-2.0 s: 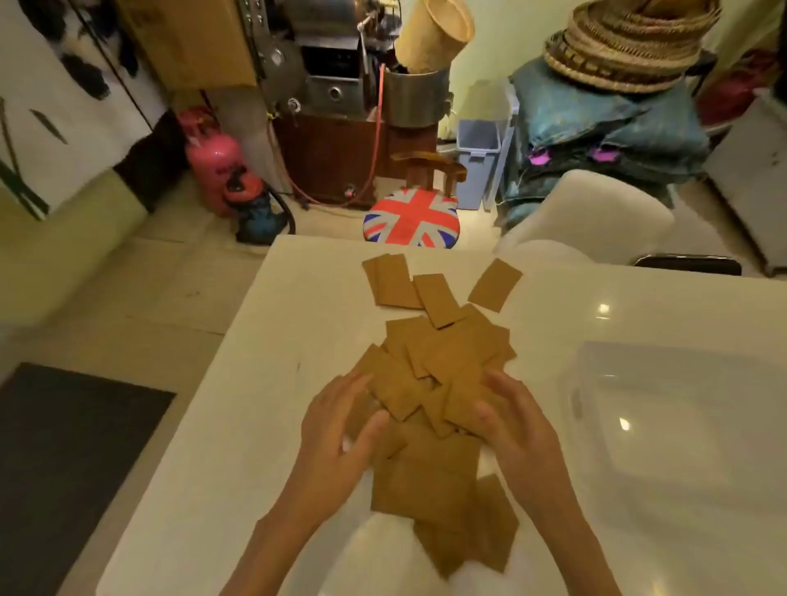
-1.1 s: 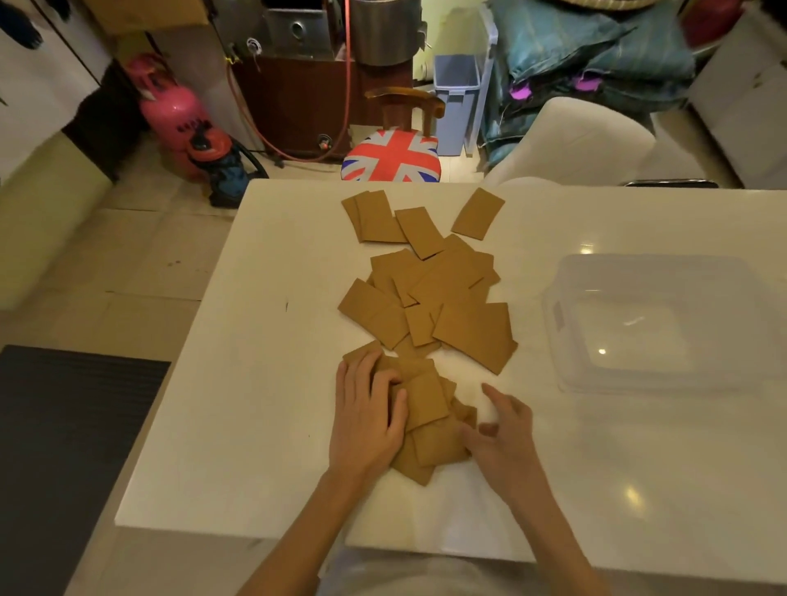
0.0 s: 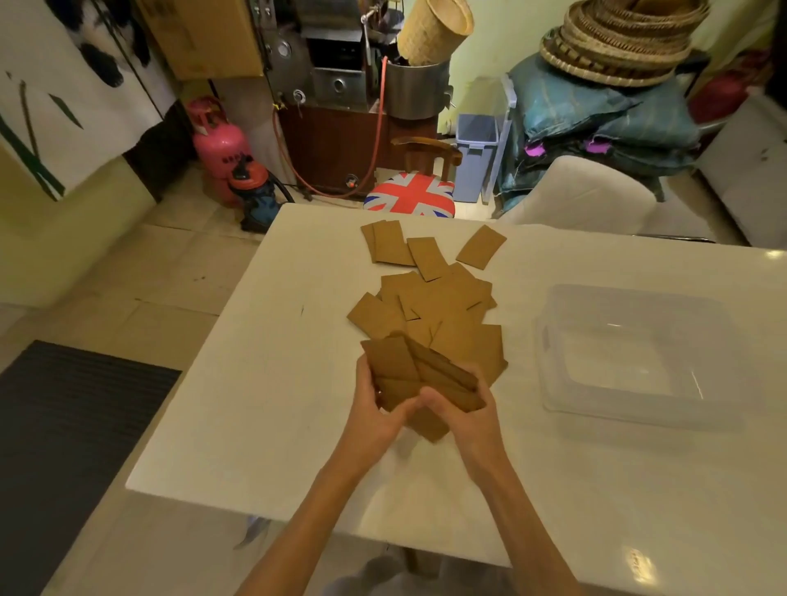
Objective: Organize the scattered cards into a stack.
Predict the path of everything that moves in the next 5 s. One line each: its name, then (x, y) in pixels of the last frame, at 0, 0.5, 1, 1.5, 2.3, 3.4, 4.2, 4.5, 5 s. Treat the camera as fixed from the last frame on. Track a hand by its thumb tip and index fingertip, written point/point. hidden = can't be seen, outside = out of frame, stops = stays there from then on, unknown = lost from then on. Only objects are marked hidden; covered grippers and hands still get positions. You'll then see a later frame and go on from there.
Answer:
stack of brown cardboard cards: (421, 381) (427, 385) (434, 395) (435, 399) (414, 390) (420, 391) (433, 421) (412, 390) (430, 390)
left hand: (424, 394)/(388, 345) (429, 402)/(438, 372) (429, 405)/(432, 372) (432, 407)/(427, 360) (417, 402)/(411, 379) (391, 363)/(381, 345) (468, 406)/(464, 384) (444, 366)/(453, 365) (465, 375)/(473, 366)
right hand: (420, 394)/(442, 362) (401, 394)/(446, 334) (440, 379)/(480, 337) (487, 389)/(465, 371) (427, 391)/(446, 347) (450, 372)/(465, 352) (424, 338)/(416, 335) (393, 472)/(433, 327) (394, 454)/(432, 320)

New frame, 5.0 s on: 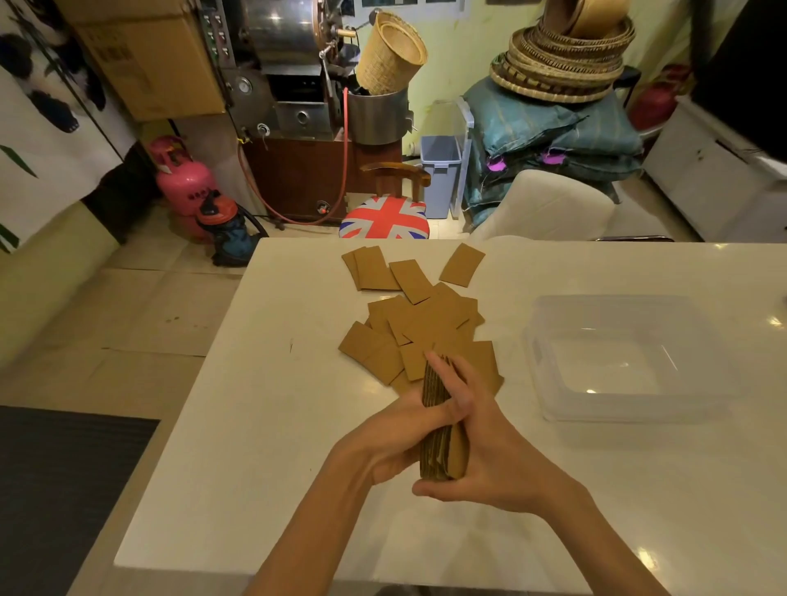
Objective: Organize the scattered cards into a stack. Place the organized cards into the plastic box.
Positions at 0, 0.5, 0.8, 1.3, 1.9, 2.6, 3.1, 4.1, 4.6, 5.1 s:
stack of brown cardboard cards: (441, 420) (413, 381) (411, 384) (445, 419) (444, 436) (452, 425) (452, 426) (681, 320) (622, 309) (574, 339)
left hand: (471, 399)/(476, 387) (398, 352)/(393, 343) (414, 355)/(385, 342) (419, 425)/(426, 401) (412, 415)/(420, 403) (425, 396)/(418, 382) (414, 402)/(429, 409) (662, 305)/(655, 290) (560, 275)/(537, 261) (538, 300)/(552, 299)
right hand: (410, 490)/(433, 347) (406, 396)/(431, 357) (422, 408)/(446, 359) (451, 428)/(464, 382) (474, 412)/(478, 400) (474, 400)/(489, 379) (472, 405)/(469, 397) (661, 372)/(679, 333) (623, 308)/(618, 307) (577, 339)/(587, 338)

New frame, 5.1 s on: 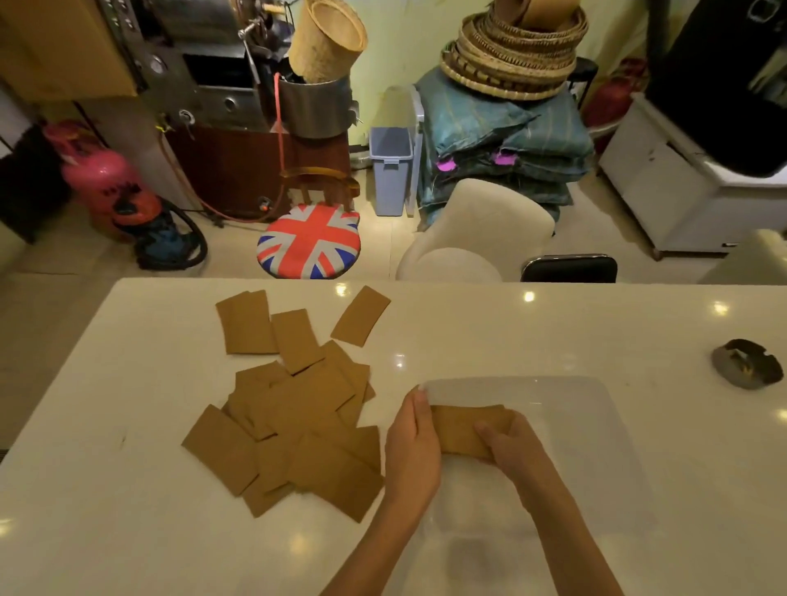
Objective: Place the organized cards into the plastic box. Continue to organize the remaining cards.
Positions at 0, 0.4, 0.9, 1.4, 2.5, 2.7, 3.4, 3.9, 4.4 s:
stack of brown cardboard cards: (283, 442) (283, 442) (283, 442) (283, 442) (283, 442) (283, 442) (261, 453) (237, 505) (211, 529)
left hand: (421, 391)/(442, 385) (422, 390)/(440, 382) (422, 391)/(437, 383) (422, 391)/(441, 387) (420, 392)/(440, 392) (417, 393)/(410, 373) (240, 452)/(232, 423) (231, 516)/(223, 451) (204, 497)/(203, 449)
right hand: (476, 424)/(491, 416) (494, 403)/(518, 413) (542, 409)/(541, 404) (487, 435)/(455, 445) (440, 441)/(522, 395) (468, 435)/(526, 390) (261, 464)/(287, 381) (244, 504)/(263, 445) (222, 522)/(224, 457)

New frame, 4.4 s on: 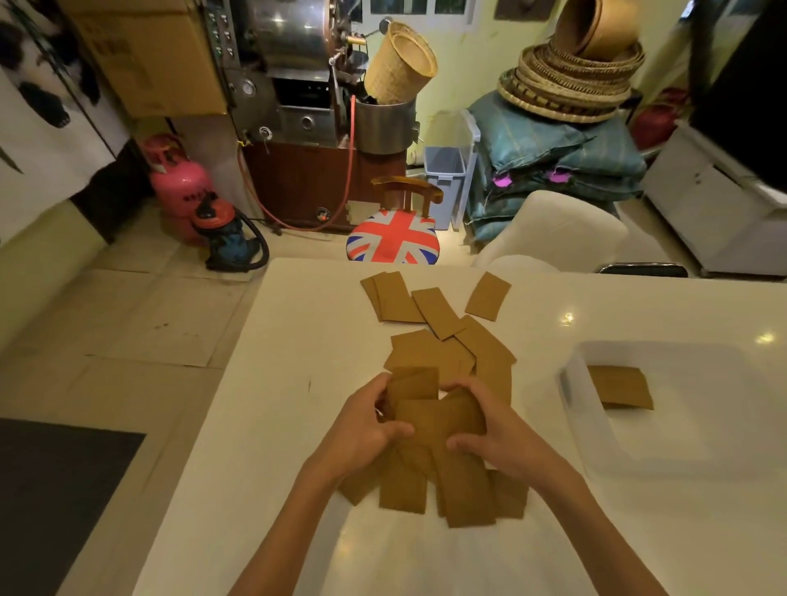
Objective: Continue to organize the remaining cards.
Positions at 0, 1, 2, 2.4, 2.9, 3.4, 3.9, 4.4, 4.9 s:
stack of brown cardboard cards: (430, 442) (380, 433) (359, 447) (374, 455) (366, 466) (365, 476) (392, 461) (402, 450) (382, 434)
left hand: (420, 417)/(412, 381) (360, 453)/(352, 414) (352, 464)/(350, 424) (376, 476)/(363, 433) (342, 516)/(348, 462) (341, 495)/(348, 469) (378, 493)/(387, 432) (396, 459)/(382, 414) (366, 442)/(372, 411)
right hand: (440, 437)/(441, 383) (483, 483)/(483, 459) (368, 483)/(363, 412) (380, 487)/(381, 417) (373, 509)/(329, 454) (372, 492)/(374, 429) (409, 473)/(411, 425) (410, 485)/(445, 404) (438, 508)/(429, 501)

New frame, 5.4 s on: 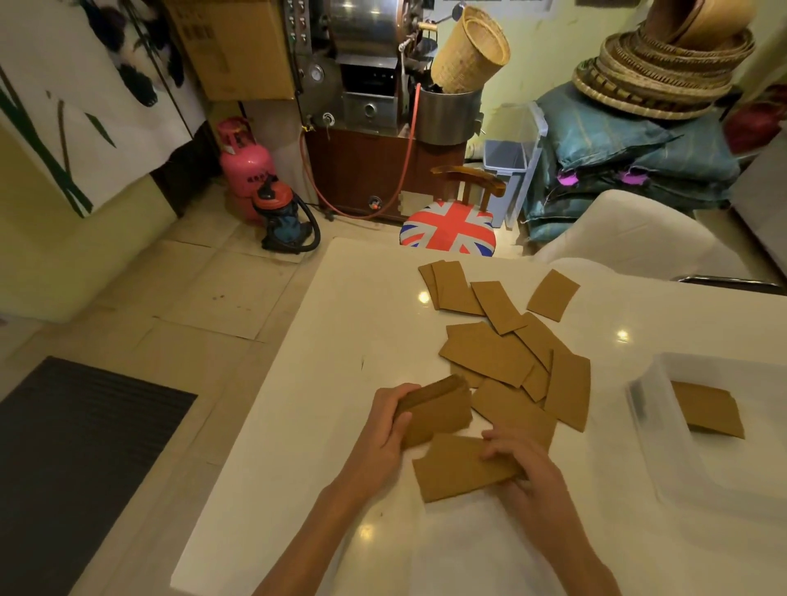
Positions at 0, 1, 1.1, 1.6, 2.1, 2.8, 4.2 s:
stack of brown cardboard cards: (434, 410) (459, 437) (455, 439) (456, 439) (468, 447) (489, 439) (500, 441)
left hand: (411, 410)/(422, 388) (449, 453)/(444, 399) (445, 440)/(442, 410) (432, 404)/(422, 385) (446, 406)/(431, 389) (532, 444)/(523, 424) (481, 452)/(486, 406)
right hand: (502, 487)/(481, 458) (470, 428)/(493, 402) (458, 437)/(485, 406) (494, 416)/(507, 393) (501, 425)/(513, 407) (499, 356)/(471, 344) (509, 461)/(525, 417)

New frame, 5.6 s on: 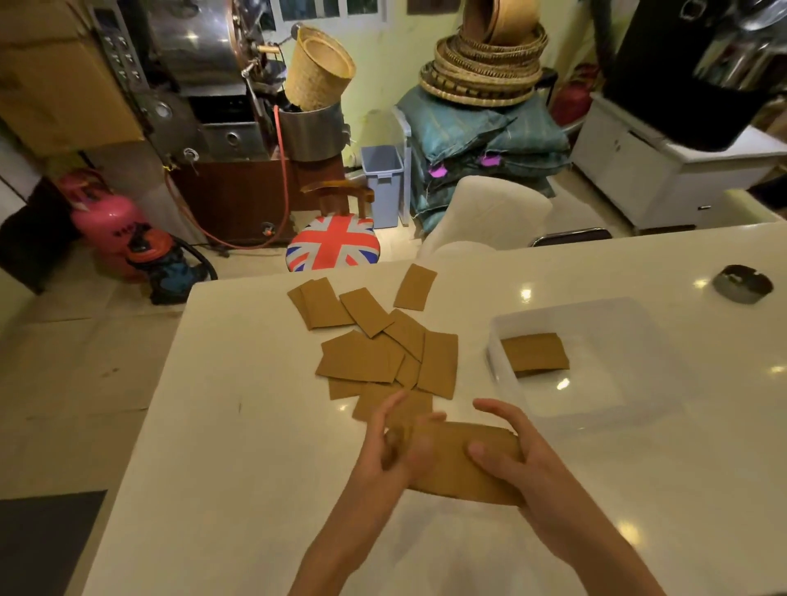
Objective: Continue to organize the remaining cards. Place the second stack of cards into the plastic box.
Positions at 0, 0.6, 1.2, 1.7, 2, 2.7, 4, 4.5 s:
stack of brown cardboard cards: (457, 461) (600, 359) (538, 331) (535, 340) (531, 341) (539, 339) (536, 342) (532, 343)
left hand: (440, 440)/(416, 391) (641, 350)/(590, 322) (506, 318)/(490, 304) (515, 323)/(499, 303) (542, 349)/(502, 299) (498, 369)/(500, 308) (496, 366)/(500, 306) (503, 370)/(500, 307)
right hand: (463, 445)/(469, 403) (621, 360)/(577, 358) (543, 325)/(547, 317) (536, 337)/(546, 326) (531, 337)/(557, 327) (562, 314)/(543, 323) (550, 360)/(546, 323) (555, 362)/(552, 332)

